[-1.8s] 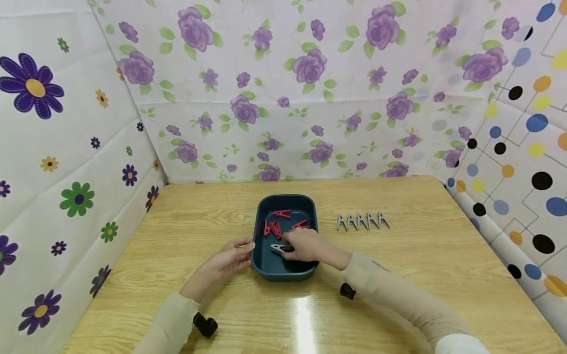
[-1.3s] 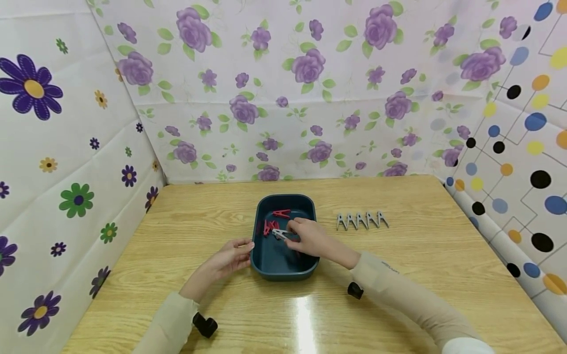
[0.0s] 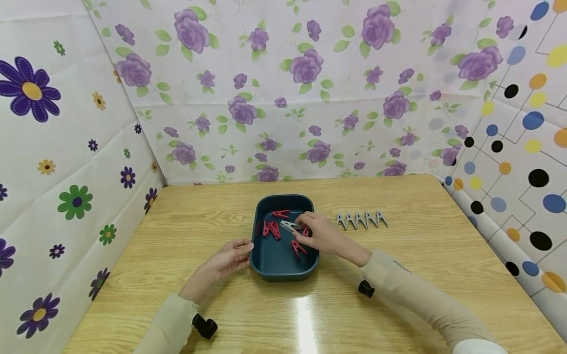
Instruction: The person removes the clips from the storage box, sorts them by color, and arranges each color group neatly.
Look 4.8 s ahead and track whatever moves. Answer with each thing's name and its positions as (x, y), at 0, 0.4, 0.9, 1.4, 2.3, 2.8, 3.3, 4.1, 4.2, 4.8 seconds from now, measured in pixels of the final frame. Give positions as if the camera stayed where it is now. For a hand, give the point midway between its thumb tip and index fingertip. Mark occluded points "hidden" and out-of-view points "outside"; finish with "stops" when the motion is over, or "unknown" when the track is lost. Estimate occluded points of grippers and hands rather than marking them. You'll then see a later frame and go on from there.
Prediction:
gray clip: (290, 226) (295, 224) (306, 218) (317, 216) (328, 218) (337, 218) (348, 218) (360, 214) (361, 214) (368, 214)
right hand: (291, 230) (297, 227) (308, 221) (319, 216) (329, 221) (337, 221) (346, 222) (358, 220) (358, 220) (365, 219)

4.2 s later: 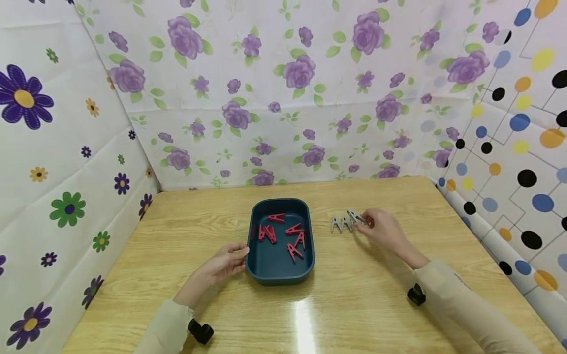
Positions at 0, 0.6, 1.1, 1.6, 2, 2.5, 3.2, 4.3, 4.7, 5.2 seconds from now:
gray clip: (355, 216) (363, 216) (370, 215) (377, 215) (381, 215) (385, 217) (386, 217) hidden hidden hidden
right hand: (353, 221) (359, 221) (366, 220) (372, 220) (379, 223) (382, 224) (383, 225) (372, 213) (364, 205) (349, 200)

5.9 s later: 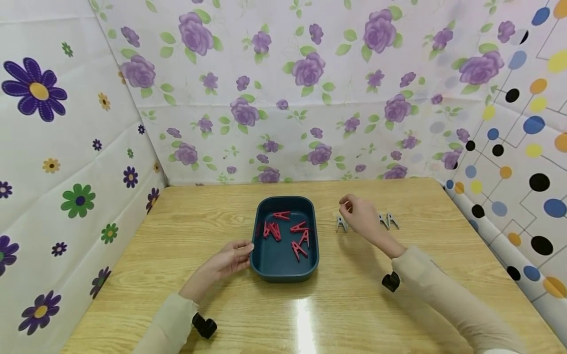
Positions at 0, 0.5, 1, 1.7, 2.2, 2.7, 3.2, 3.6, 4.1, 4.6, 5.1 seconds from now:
red clip: (299, 227) (299, 227) (299, 227) (299, 227) (299, 227) (297, 228) (295, 226) (291, 221) (291, 215) (294, 214) (298, 213)
right hand: (335, 204) (317, 207) (302, 212) (297, 220) (296, 220) (299, 224) (298, 225) (292, 222) (292, 217) (295, 216) (298, 215)

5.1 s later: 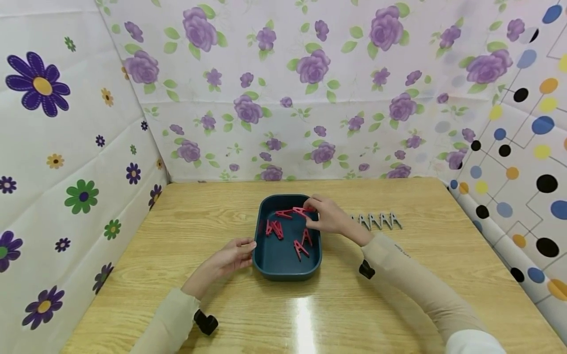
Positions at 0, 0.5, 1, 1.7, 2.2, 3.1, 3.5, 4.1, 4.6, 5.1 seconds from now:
red clip: (301, 211) (307, 211) (313, 211) (322, 210) (330, 212) (338, 221) (341, 225) (345, 236) (345, 237) hidden
right hand: (301, 213) (308, 213) (313, 214) (321, 213) (327, 216) (333, 226) (335, 232) (339, 244) (341, 240) (327, 218)

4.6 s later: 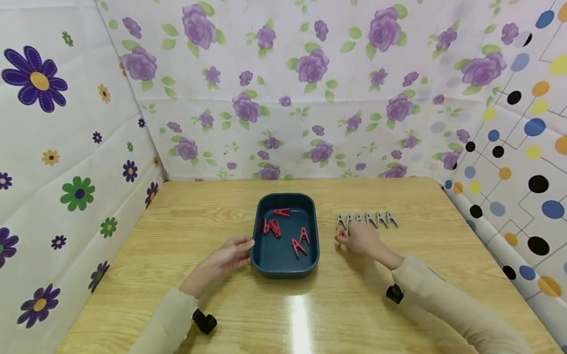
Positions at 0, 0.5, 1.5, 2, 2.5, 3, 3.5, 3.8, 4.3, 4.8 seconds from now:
red clip: (298, 247) (298, 247) (298, 247) (298, 247) (298, 247) (296, 245) (295, 247) (293, 248) (288, 243) (284, 237)
right hand: (339, 239) (325, 217) (303, 221) (295, 233) (294, 239) (293, 248) (293, 249) (294, 250) (288, 244) (285, 239)

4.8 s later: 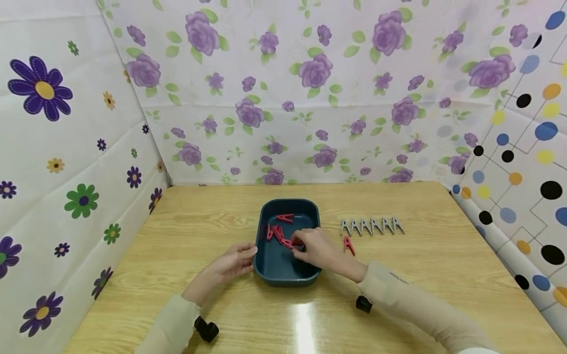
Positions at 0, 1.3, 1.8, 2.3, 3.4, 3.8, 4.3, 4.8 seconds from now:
red clip: (288, 243) (295, 238) (299, 234) (306, 232) (321, 225) (330, 227) (337, 229) (344, 230)
right hand: (288, 245) (294, 241) (297, 237) (304, 235) (318, 228) (326, 230) (332, 231) (338, 232)

